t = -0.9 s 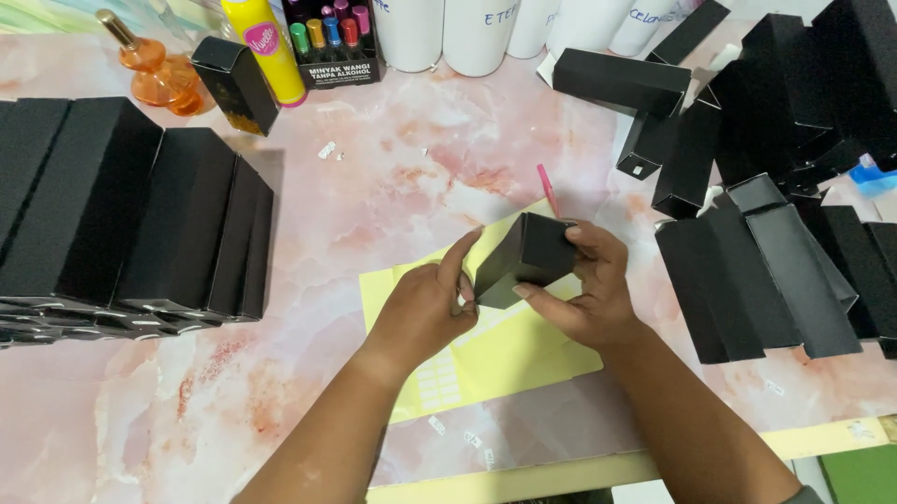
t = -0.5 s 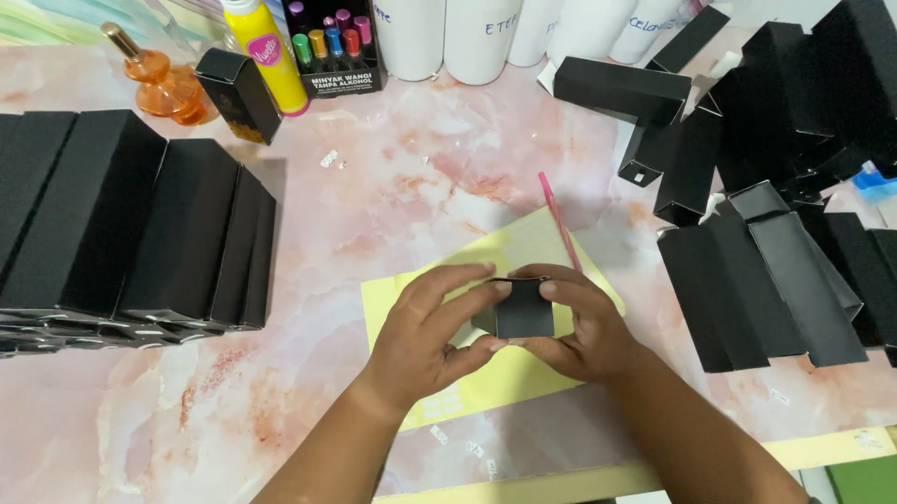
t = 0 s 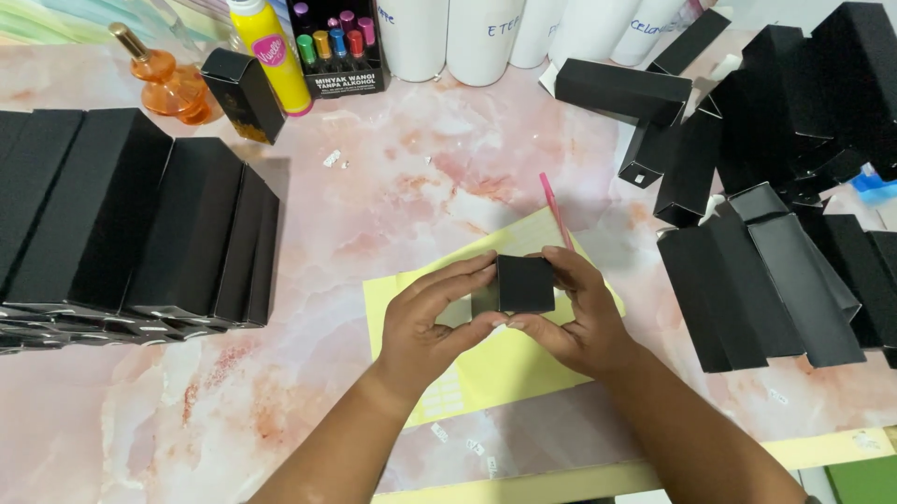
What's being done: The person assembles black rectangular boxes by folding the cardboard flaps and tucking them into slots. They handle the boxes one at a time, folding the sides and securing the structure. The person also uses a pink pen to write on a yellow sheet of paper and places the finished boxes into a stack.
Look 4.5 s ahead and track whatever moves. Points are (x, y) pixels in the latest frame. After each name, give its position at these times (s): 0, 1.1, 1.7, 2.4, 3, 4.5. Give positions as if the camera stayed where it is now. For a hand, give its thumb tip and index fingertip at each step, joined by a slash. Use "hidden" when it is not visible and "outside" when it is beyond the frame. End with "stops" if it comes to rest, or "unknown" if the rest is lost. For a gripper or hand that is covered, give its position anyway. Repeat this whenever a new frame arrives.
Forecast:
black rectangular cardboard box: (516, 286) (519, 263) (517, 263) (515, 262) (514, 258) (512, 255)
left hand: (505, 317)/(487, 272) (481, 310)/(465, 303) (482, 316)/(466, 313) (476, 319)/(466, 312) (493, 296)/(486, 274) (491, 311)/(475, 232)
right hand: (520, 319)/(554, 251) (511, 302)/(566, 222) (509, 301)/(564, 221) (509, 299)/(564, 221) (536, 287)/(563, 238) (525, 289)/(549, 240)

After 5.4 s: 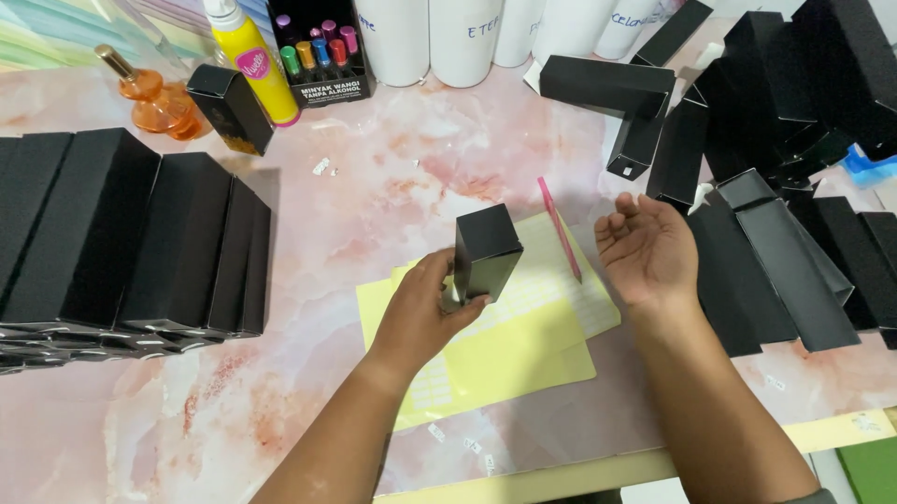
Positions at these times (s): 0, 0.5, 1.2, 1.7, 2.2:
black rectangular cardboard box: (485, 253) (484, 254) (481, 254) (463, 241) (484, 271)
left hand: (483, 304)/(464, 258) (483, 316)/(456, 247) (480, 291)/(444, 233) (433, 270)/(388, 238) (415, 260)/(413, 246)
right hand: (643, 202)/(634, 199) (547, 300)/(545, 294) (475, 308)/(481, 265) (507, 283)/(511, 229) (508, 292)/(531, 240)

